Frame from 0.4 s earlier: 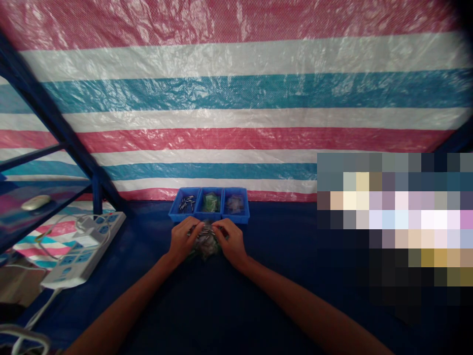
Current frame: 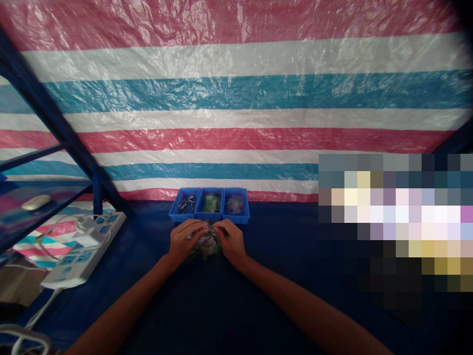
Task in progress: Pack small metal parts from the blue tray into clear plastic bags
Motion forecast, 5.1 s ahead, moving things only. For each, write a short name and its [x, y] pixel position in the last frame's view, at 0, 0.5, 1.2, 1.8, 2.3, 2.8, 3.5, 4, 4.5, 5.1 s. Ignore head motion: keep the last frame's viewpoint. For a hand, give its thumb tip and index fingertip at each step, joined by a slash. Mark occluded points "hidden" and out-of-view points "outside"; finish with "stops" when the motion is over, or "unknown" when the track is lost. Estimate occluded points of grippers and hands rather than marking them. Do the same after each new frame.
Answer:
left hand: [205, 231]/[207, 228] [202, 228]/[205, 224] [205, 228]/[208, 224] [204, 226]/[207, 224] [204, 227]/[206, 221] [203, 227]/[205, 220] [197, 220]/[194, 235] [196, 219]/[194, 235] [204, 226]/[206, 227] [185, 209]/[185, 204]

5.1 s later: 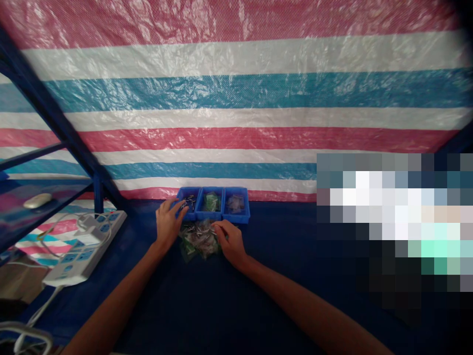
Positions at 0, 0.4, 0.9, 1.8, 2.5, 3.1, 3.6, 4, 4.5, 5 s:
left hand: [186, 208]/[185, 203] [194, 216]/[196, 212] [193, 215]/[195, 206] [201, 225]/[206, 223] [202, 226]/[207, 223] [202, 226]/[206, 223] [199, 223]/[204, 219] [203, 226]/[207, 221] [203, 228]/[207, 224] [204, 229]/[207, 227]
right hand: [218, 227]/[212, 229] [214, 231]/[210, 232] [212, 234]/[210, 233] [210, 238]/[212, 239] [211, 238]/[214, 239] [212, 237]/[213, 238] [214, 230]/[214, 232] [216, 227]/[212, 228] stops

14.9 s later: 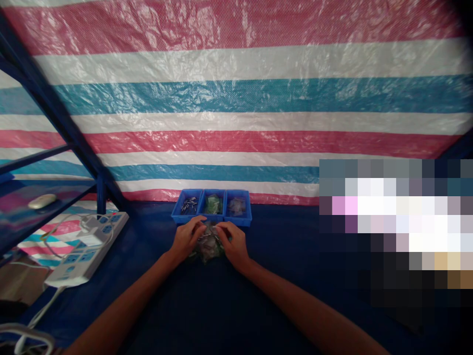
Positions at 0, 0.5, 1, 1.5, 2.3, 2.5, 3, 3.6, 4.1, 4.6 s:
left hand: [204, 228]/[206, 220] [205, 229]/[206, 227] stops

